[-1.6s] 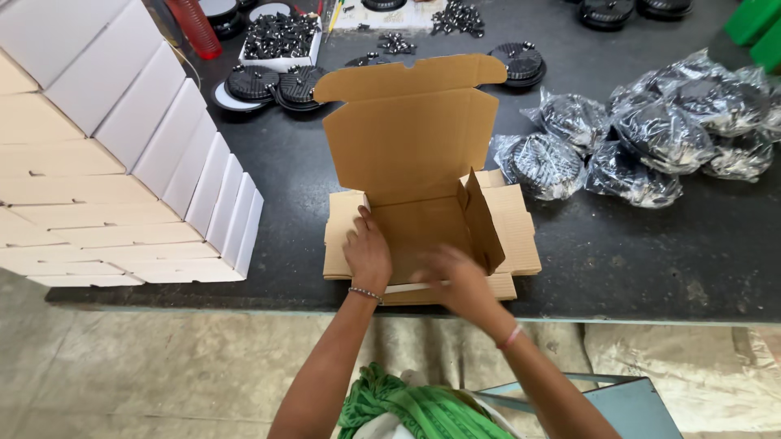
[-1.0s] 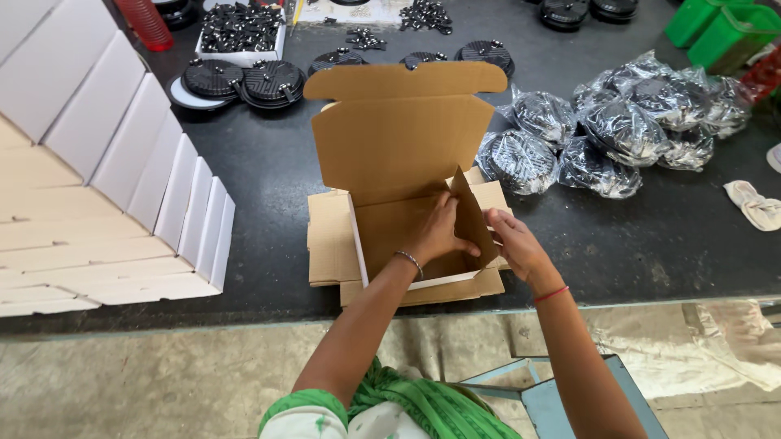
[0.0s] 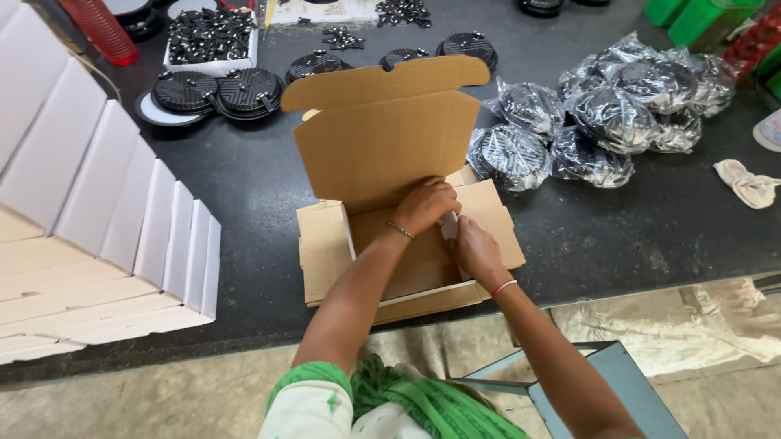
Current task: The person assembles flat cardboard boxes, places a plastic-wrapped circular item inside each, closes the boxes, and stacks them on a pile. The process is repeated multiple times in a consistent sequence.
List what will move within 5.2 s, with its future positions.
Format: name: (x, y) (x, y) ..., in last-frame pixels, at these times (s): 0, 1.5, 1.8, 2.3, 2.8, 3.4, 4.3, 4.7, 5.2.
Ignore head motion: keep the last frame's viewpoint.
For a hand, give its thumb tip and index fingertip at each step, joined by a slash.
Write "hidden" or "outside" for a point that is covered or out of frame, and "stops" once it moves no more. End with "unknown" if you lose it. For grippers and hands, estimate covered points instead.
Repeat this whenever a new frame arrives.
white and brown cardboard box: (403, 244) (370, 266) (362, 271) (416, 231) (424, 231) (425, 249) (416, 186) (416, 176) (418, 176)
plastic-wrapped black round item: (509, 156) (466, 193) (428, 225) (419, 241) (423, 243) hidden hidden hidden hidden
left hand: (446, 215)/(451, 214) (279, 247)/(272, 232) (303, 237)/(254, 228) (330, 186)/(315, 176) (366, 146)/(342, 134) (390, 321)/(380, 263) (363, 169)/(345, 165) (345, 114)/(341, 132) (350, 113)/(344, 126)
right hand: (450, 240)/(460, 228) (501, 226)/(491, 196) (462, 272)/(455, 230) (437, 255)/(442, 237) (468, 138)/(475, 126) (494, 294)/(476, 243) (490, 157)/(488, 139) (487, 112)/(490, 119) (486, 119)/(486, 116)

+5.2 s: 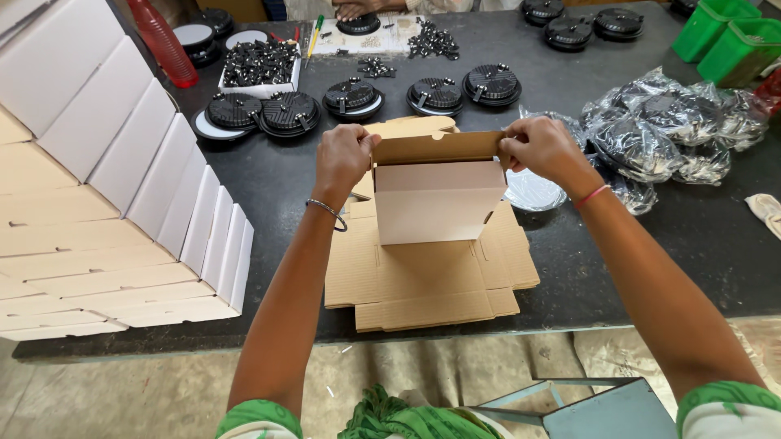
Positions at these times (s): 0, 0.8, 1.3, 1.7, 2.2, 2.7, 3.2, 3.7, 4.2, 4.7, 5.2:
left hand: (378, 132)/(372, 143) (378, 136)/(371, 149) (377, 147)/(370, 158) (378, 136)/(369, 147) (378, 144)/(370, 153) (379, 148)/(371, 161) (397, 229)/(375, 151) (395, 219)/(374, 157) (391, 212)/(374, 165) (391, 212)/(372, 164) (393, 212)/(381, 160)
right hand: (504, 142)/(505, 139) (506, 146)/(503, 144) (508, 150)/(507, 143) (507, 147)/(506, 143) (508, 149)/(506, 145) (508, 151)/(506, 147) (510, 149)/(508, 145) (508, 147)/(509, 141) (505, 149)/(502, 145) (506, 151)/(502, 148) (508, 158)/(508, 146)

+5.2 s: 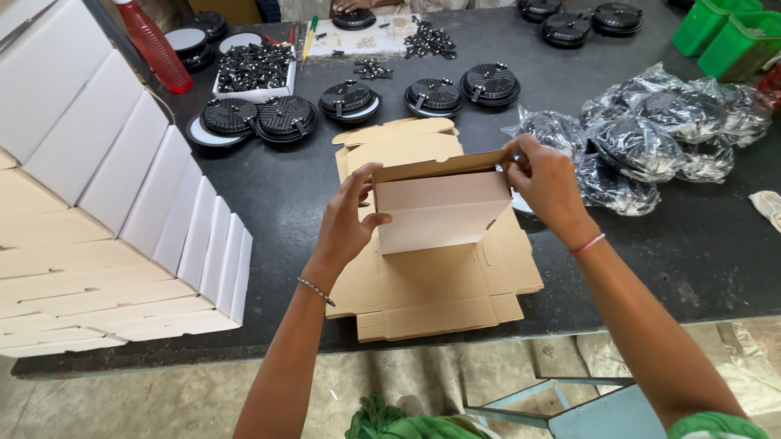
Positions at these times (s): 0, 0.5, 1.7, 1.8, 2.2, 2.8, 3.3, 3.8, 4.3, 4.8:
white and brown cardboard box: (439, 205) (439, 210) (433, 260) (430, 238) (505, 239) (597, 321) (408, 256) (309, 269) (304, 270) (285, 267)
white and brown cardboard box: (431, 266) (431, 266) (431, 266) (431, 266) (409, 237) (436, 240) (462, 225) stops
stack of flat cardboard blanks: (433, 276) (433, 276) (433, 276) (433, 276) (410, 247) (435, 246) (466, 230) stops
left hand: (393, 220)/(380, 168) (387, 209)/(378, 173) (362, 332)/(372, 293) (332, 321)/(298, 288) (348, 250)/(329, 246) (375, 262)/(352, 243) (350, 274)/(331, 259) (262, 336)/(240, 330) (293, 316)/(260, 310) (343, 324)/(332, 313)
right hand: (509, 163)/(509, 150) (500, 211)/(506, 160) (477, 230)/(464, 236) (475, 216)/(464, 220) (558, 225)/(545, 228) (659, 308)/(629, 308) (444, 220)/(433, 219) (344, 251)/(356, 226) (344, 280)/(357, 247) (458, 406)/(451, 400)

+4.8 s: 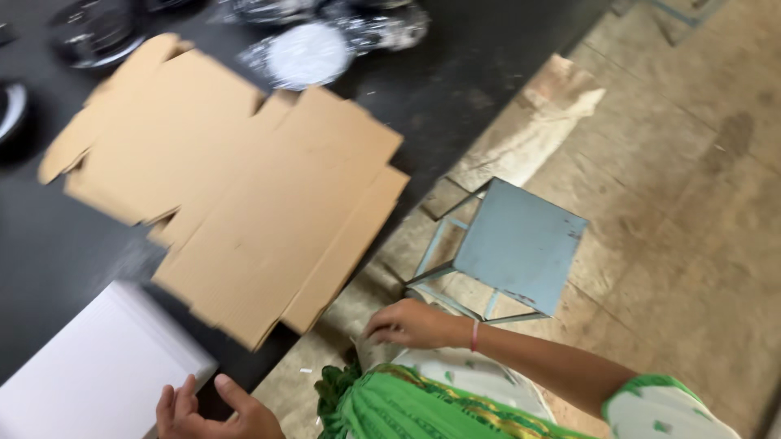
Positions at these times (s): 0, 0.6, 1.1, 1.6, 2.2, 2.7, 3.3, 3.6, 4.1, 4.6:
plastic-wrapped white-faced round item: (306, 56) (306, 56) (306, 56) (306, 56) (306, 56) (306, 56) (304, 56) (286, 50) outside outside
white and brown cardboard box: (238, 189) (238, 189) (238, 189) (238, 189) (259, 196) (259, 196) (260, 211) (258, 204) (266, 190) (275, 184)
stack of flat cardboard blanks: (242, 195) (242, 195) (242, 195) (242, 195) (264, 202) (261, 206) (265, 216) (265, 205) (276, 187) (286, 175)
blue metal stool: (519, 246) (519, 243) (528, 244) (534, 211) stops
left hand: (219, 380)/(195, 385) (336, 282)/(336, 271) (299, 305)/(299, 295) (252, 330)/(212, 347) (250, 311)/(221, 321) (254, 306)/(221, 315) (250, 318)/(216, 327) (249, 311)/(218, 316) (268, 306)/(238, 312) (262, 302)/(237, 316)
right hand: (378, 340)/(371, 339) (517, 183)/(524, 192) (535, 173)/(546, 193) (550, 112)/(552, 118) (367, 193)/(347, 170) (363, 117)/(368, 114) (319, 46)/(320, 49) (316, 52)/(313, 55) outside (384, 119)/(375, 104)

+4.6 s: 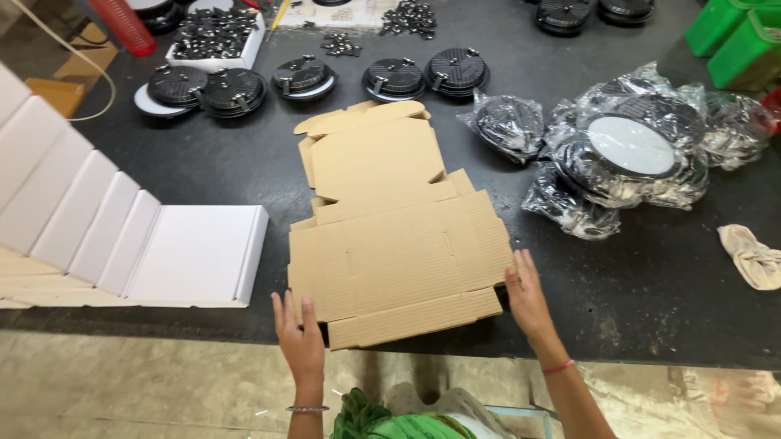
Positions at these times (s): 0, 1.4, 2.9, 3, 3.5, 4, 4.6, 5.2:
white and brown cardboard box: (390, 238) (407, 242) (393, 236) (391, 240) (384, 237) (381, 246) (393, 236) (398, 246)
stack of flat cardboard blanks: (392, 244) (279, 277) stops
left hand: (307, 298)/(288, 289) (346, 214)/(350, 222) (312, 193)/(335, 199) (298, 225)/(309, 214) (386, 341)/(376, 311) (344, 320)/(321, 287) (318, 183)/(350, 185) (342, 214)/(334, 203)
right hand: (510, 267)/(516, 250) (457, 203)/(452, 203) (463, 165)/(442, 186) (496, 184)/(474, 196) (441, 335)/(444, 316) (418, 316)/(405, 303) (424, 302)/(412, 296) (411, 313)/(383, 292)

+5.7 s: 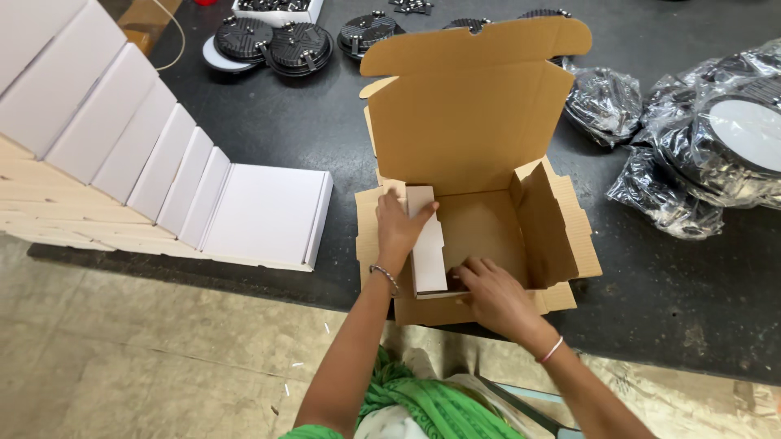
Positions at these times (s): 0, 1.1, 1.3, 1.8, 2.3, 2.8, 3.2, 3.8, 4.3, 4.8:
left hand: (436, 206)/(393, 191) (425, 226)/(394, 185) (416, 230)/(392, 190) (407, 225)/(389, 196) (423, 255)/(387, 206) (415, 257)/(381, 213) (408, 256)/(391, 219) (407, 209)/(403, 201) (432, 213)/(443, 175) (492, 236)/(497, 181)
right hand: (462, 300)/(457, 276) (451, 296)/(464, 275) (451, 296)/(464, 277) (449, 298)/(456, 279) (448, 298)/(455, 283) (448, 297)/(454, 284) (448, 297)/(454, 286) (456, 288)/(458, 274) (538, 214)/(529, 203) (556, 209)/(527, 213)

